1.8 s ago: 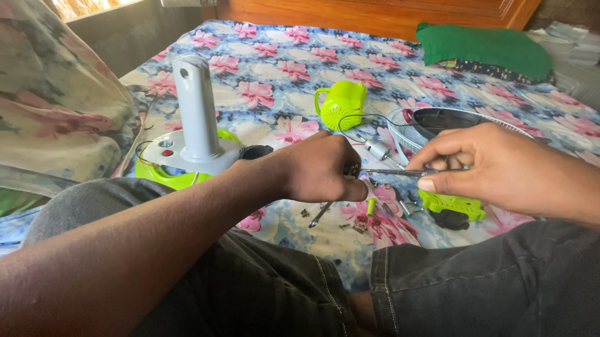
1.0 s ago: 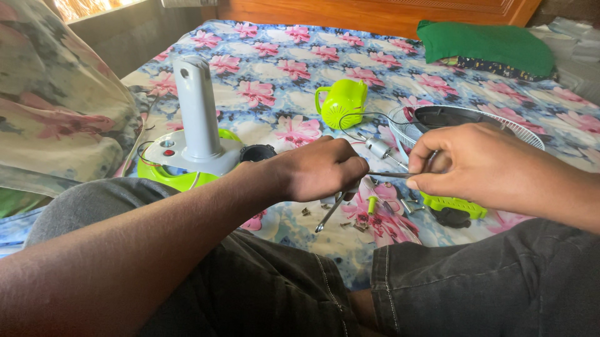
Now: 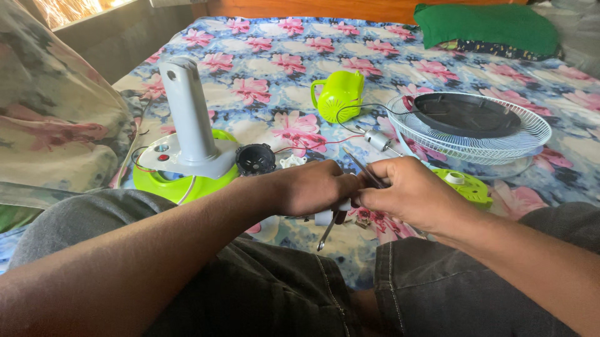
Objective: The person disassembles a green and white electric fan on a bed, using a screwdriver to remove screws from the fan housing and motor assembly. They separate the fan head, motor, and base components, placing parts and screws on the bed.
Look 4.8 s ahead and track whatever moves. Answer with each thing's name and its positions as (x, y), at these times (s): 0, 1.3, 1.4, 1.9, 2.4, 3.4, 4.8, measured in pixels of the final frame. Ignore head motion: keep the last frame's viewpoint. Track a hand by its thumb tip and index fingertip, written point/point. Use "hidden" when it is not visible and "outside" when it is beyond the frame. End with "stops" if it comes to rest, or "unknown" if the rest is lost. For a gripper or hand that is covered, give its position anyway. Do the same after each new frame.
clear-handled screwdriver: (371, 175) (395, 205) (375, 197) (356, 203) (364, 181) (355, 175) (369, 168)
grey and black plastic fan neck housing: (326, 213) (302, 189) (296, 183) (281, 179) (297, 160) (303, 138) (350, 99)
curved metal link arm: (329, 227) (324, 198) (320, 192) (307, 188) (336, 155) (322, 188) (322, 188)
left hand: (347, 191)/(352, 191) (326, 155)/(336, 187) (319, 149)/(332, 180) (307, 143)/(319, 168) (305, 118)/(320, 138) (281, 106)/(309, 117) (360, 119)/(332, 79)
right hand: (358, 200)/(351, 198) (362, 205)/(368, 211) (356, 211)/(361, 215) (334, 185)/(328, 194) (346, 155)/(349, 162) (329, 149)/(333, 150) (364, 133)/(354, 138)

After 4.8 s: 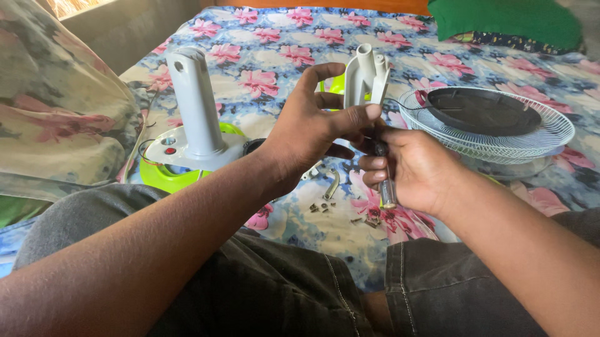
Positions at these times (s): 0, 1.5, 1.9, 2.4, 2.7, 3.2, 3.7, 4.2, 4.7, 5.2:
clear-handled screwdriver: (382, 165) (363, 232) stops
grey and black plastic fan neck housing: (365, 92) (250, 110) (273, 143) (325, 166) (322, 164) (323, 171) (294, 155) (327, 166) (330, 161) (339, 163)
curved metal link arm: (333, 183) hidden (380, 139) (390, 154) (382, 152) (383, 155) (381, 158) (383, 152) (380, 150) (381, 161)
left hand: (377, 114)/(346, 71) (227, 85)/(268, 92) (256, 95)/(282, 117) (300, 129)/(331, 143) (301, 126)/(333, 143) (298, 137)/(330, 153) (293, 159)/(308, 141) (305, 141)/(321, 128) (302, 139)/(324, 118) (319, 133)/(323, 130)
right hand: (377, 128)/(367, 133) (341, 181)/(341, 173) (383, 127)/(375, 141) (381, 136)/(372, 138) (379, 137)/(373, 142) (372, 140)/(358, 146) (375, 141)/(369, 146) (377, 141)/(368, 136) (374, 142)/(364, 140) (356, 154)/(362, 149)

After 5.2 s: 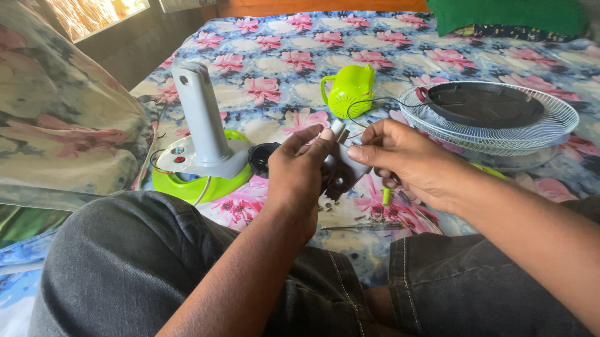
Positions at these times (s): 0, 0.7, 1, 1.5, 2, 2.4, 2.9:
grey and black plastic fan neck housing: (341, 161) (350, 147) (336, 166) (332, 161) stops
curved metal link arm: (381, 157) (383, 171) (384, 177) (376, 155) stops
left hand: (321, 133)/(325, 130) (302, 130)/(324, 131) (333, 146)/(342, 157) (327, 148)/(333, 149) (331, 148)/(324, 135) (330, 149)/(327, 134) (330, 143)/(329, 135)
right hand: (357, 151)/(364, 146) (372, 134)/(370, 143) (361, 151)/(357, 153) (367, 142)/(359, 142) stops

